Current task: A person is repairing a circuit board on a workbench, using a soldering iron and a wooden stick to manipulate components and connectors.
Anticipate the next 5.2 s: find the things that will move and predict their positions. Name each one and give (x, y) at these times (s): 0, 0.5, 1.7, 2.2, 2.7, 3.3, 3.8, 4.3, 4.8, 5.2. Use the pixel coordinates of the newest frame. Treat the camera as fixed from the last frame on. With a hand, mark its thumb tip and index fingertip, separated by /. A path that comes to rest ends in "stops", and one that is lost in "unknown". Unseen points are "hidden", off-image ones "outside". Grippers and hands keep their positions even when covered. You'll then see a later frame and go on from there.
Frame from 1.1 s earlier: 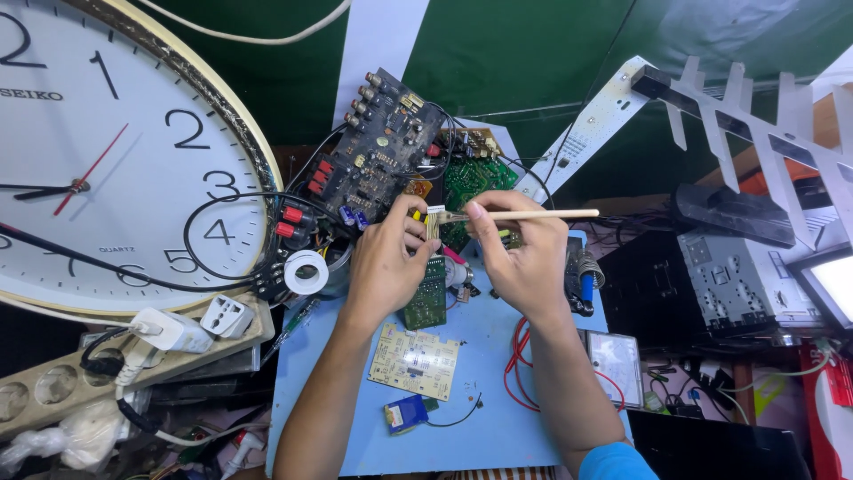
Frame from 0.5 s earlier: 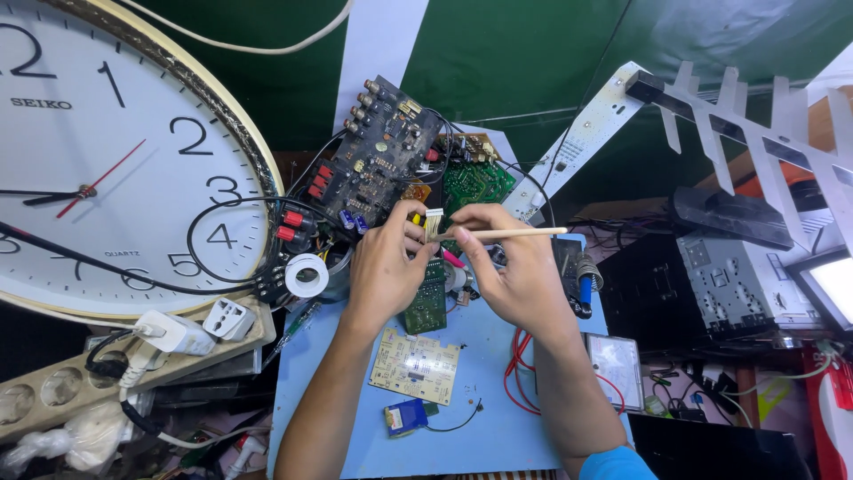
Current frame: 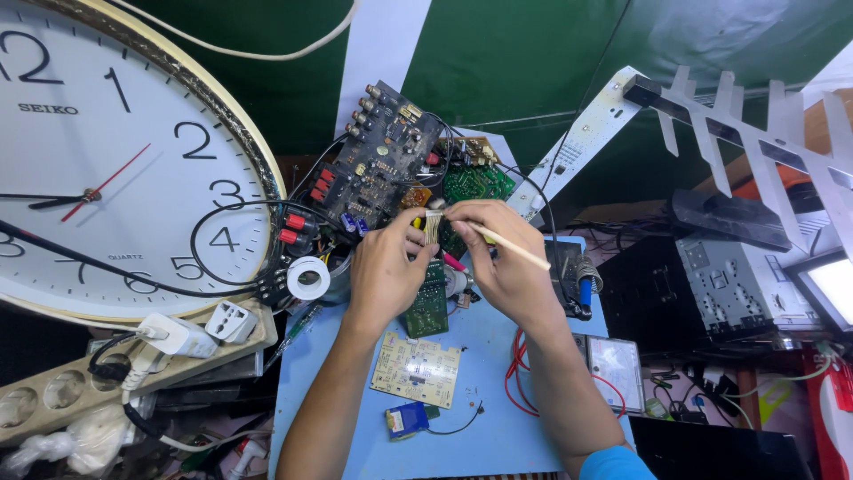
small brush with wooden stick handle: (496, 239) (487, 219) (464, 220) (461, 248) (460, 260) (474, 239) (470, 248) (473, 239) (470, 244) (472, 250)
left hand: (433, 251)/(427, 217) (431, 253)/(424, 216) (434, 242)/(433, 214) (433, 235)/(430, 226) (442, 233)/(441, 229) (442, 236)/(437, 230) (445, 237)/(444, 231) (441, 229)/(440, 229) (434, 241)/(435, 238) (432, 240)/(432, 234)
right hand: (459, 217)/(446, 214) (462, 216)/(449, 211) (454, 249)/(448, 241) (438, 264)/(439, 262) (439, 269)/(444, 277) (441, 263)/(439, 272) (444, 276)/(452, 279) (443, 272)/(447, 281) (449, 285)/(453, 290) (436, 275)/(430, 276)

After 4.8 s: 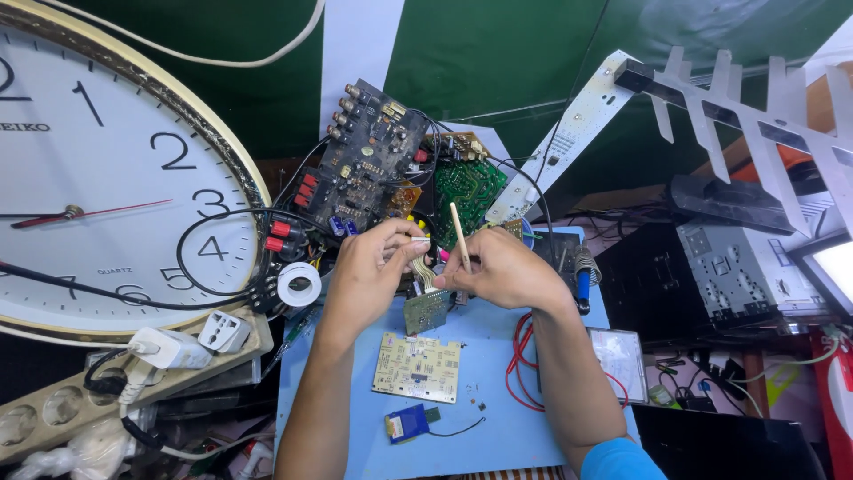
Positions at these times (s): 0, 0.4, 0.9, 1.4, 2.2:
small brush with wooden stick handle: (461, 243) (464, 250) (462, 248) (465, 243) (484, 230)
right hand: (441, 286)/(446, 290) (427, 276)/(422, 278) (415, 281)/(413, 286) (415, 276)/(426, 289) (429, 275)/(435, 290)

